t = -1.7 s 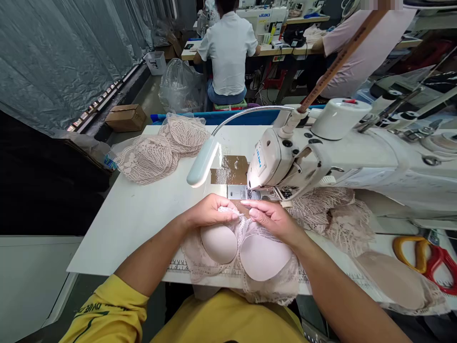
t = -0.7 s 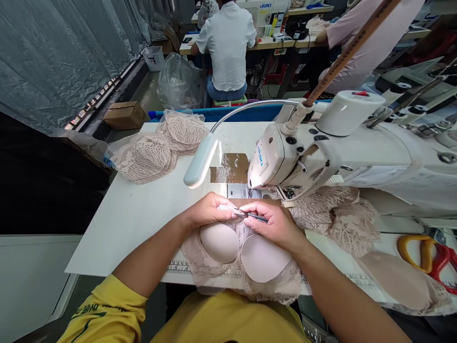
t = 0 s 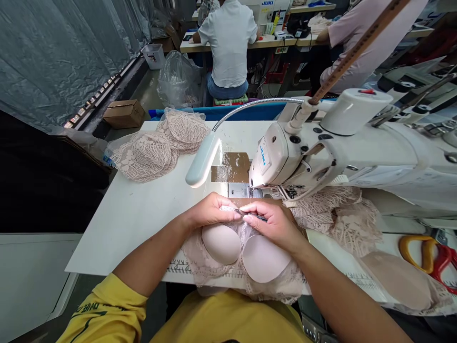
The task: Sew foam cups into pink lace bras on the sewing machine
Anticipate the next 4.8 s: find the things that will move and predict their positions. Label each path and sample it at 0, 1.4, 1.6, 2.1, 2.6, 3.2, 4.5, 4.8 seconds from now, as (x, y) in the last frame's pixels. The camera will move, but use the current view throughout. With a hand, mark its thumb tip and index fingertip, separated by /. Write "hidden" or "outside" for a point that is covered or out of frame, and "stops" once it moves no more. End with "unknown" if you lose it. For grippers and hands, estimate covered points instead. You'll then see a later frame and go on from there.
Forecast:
pink lace bra with two foam cups: (242, 255) (242, 252) (242, 251) (242, 253) (241, 252) (223, 264) hidden hidden
dark metal thread snips: (251, 215) (245, 208) (245, 211) (244, 213) (262, 214) (269, 230) (359, 269) (411, 276)
left hand: (242, 217)/(239, 219) (237, 213)/(235, 215) (238, 210)/(238, 212) (243, 218)/(230, 221) (228, 191)/(232, 210) (200, 236)/(192, 231) unknown
right hand: (245, 215)/(240, 213) (249, 208)/(238, 202) (244, 213)/(238, 206) (242, 215)/(238, 210) (255, 217)/(251, 208) (259, 234)/(252, 232) (336, 261)/(329, 257) (413, 279)/(403, 273)

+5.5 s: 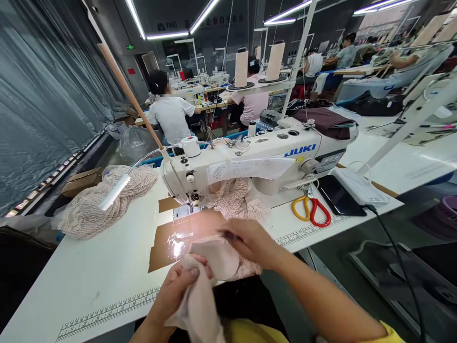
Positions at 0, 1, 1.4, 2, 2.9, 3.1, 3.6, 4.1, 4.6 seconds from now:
dark metal thread snips: (230, 235) (259, 218) (230, 216) (212, 227) (176, 248) (170, 251) (219, 211) (232, 224) (232, 224)
pink lace-covered foam cup: (202, 305) (140, 293) (145, 290) (147, 289) (125, 299) (120, 304) (124, 306) (185, 277) (190, 249)
small pink mesh piece: hidden hidden hidden hidden (136, 247) (134, 250) (128, 255) (142, 255) (101, 262)
bunch of pink mesh and lace fabric: (237, 199) (248, 200) (241, 201) (259, 207) (252, 207) stops
left hand: (200, 268)/(205, 261) (130, 252)/(139, 243) (132, 250)/(142, 246) (134, 249)/(143, 246) (149, 273)/(165, 263) (143, 280)/(163, 263) (141, 272)/(160, 274) (155, 265)/(158, 247) (142, 299)/(142, 255)
right hand: (225, 238)/(213, 233) (256, 225)/(250, 215) (233, 218)/(223, 213) (223, 191)/(226, 191) (163, 255)/(171, 269) (148, 259)/(169, 269) (203, 233)/(201, 223) (190, 258)/(189, 257) (175, 303)/(177, 303)

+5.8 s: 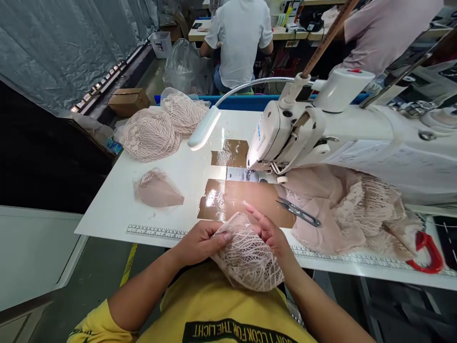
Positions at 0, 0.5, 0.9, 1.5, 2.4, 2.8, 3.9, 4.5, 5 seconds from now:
pink lace-covered foam cup: (246, 253) (231, 239) (243, 228) (237, 231) (239, 244) (236, 245) (223, 227) (232, 238) (242, 248)
left hand: (231, 235)/(229, 247) (228, 216)/(221, 232) (229, 164)/(232, 157) (238, 186)/(248, 176) (234, 246)/(236, 238) (234, 224)/(233, 229) (227, 249)/(232, 221) (224, 247)/(230, 213) (204, 261)/(207, 222)
right hand: (245, 236)/(239, 208) (246, 229)/(243, 242) (257, 220)/(262, 233) (252, 221)/(259, 236) (244, 227)/(246, 236) (238, 222)/(245, 232) (241, 221)/(240, 224) (252, 222)/(248, 225) (245, 238)/(248, 242)

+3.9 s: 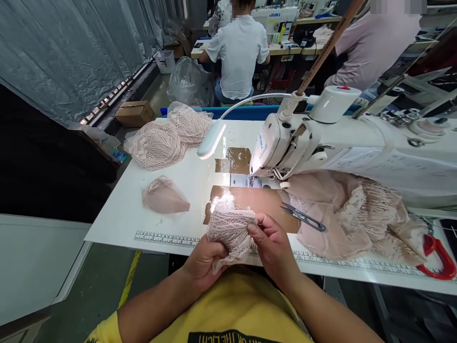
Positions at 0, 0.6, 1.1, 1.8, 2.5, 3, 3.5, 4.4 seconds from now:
pink lace-covered foam cup: (230, 232) (240, 242) (249, 250) (245, 245) (227, 187) (234, 200) (231, 186) (221, 185)
left hand: (235, 253)/(238, 226) (232, 251)/(236, 217) (214, 263)/(216, 226) (246, 227)/(242, 234) (259, 198)/(251, 202) (251, 194)/(256, 192) (248, 189)/(254, 186) (234, 185)/(236, 174)
right hand: (247, 225)/(246, 228) (258, 226)/(255, 228) (252, 241)/(256, 245) (243, 232)/(250, 236) (264, 198)/(254, 197) (261, 199)/(251, 197) (261, 196)/(250, 189) (258, 194)/(251, 188)

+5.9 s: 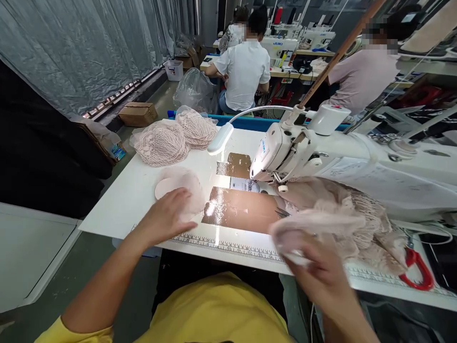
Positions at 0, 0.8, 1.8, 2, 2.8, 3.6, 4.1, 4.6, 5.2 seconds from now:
pink lace-covered foam cup: (314, 229) (239, 251) (238, 236) (243, 245) (253, 241) (245, 228) (227, 189) (230, 194) (232, 188)
left hand: (201, 223)/(200, 199) (231, 266)/(241, 218) (216, 245)/(222, 229) (227, 239)/(227, 200) (254, 224)/(252, 228) (246, 202)/(235, 209) (250, 192)/(246, 200) (254, 199)/(252, 206) (250, 191)/(253, 192)
right hand: (270, 266)/(265, 268) (240, 247)/(236, 238) (256, 227)/(251, 237) (246, 237)/(246, 243) (255, 220)/(261, 230) (266, 208)/(260, 211) (266, 202)/(256, 202) (258, 204)/(248, 201) (261, 202)/(249, 193)

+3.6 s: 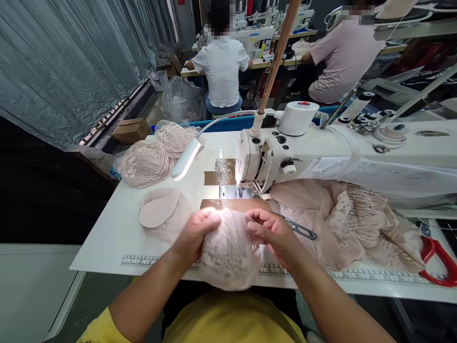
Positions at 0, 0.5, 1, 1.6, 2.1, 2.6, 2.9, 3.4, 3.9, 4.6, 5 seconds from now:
pink lace-covered foam cup: (228, 250) (212, 202) (218, 206) (220, 198) (218, 197) (223, 244) (227, 247) (227, 241) (230, 239) (223, 225) (214, 215)
left hand: (226, 220)/(218, 228) (237, 202)/(234, 211) (241, 210)/(241, 217) (238, 200)/(242, 199) (232, 197)/(236, 190) (223, 217)/(236, 215) (229, 214)/(228, 213) (211, 191)/(205, 193) (236, 216)/(241, 205) (226, 206)/(240, 198) (236, 218)/(233, 220)
right hand: (247, 224)/(245, 225) (253, 212)/(244, 213) (249, 212)/(240, 209) (252, 209)/(240, 201) (254, 211)/(239, 204) (248, 216)/(237, 213) (250, 219)/(238, 217) (252, 217)/(240, 217) (256, 213)/(243, 207) (250, 210)/(241, 208) (257, 210)/(246, 206)

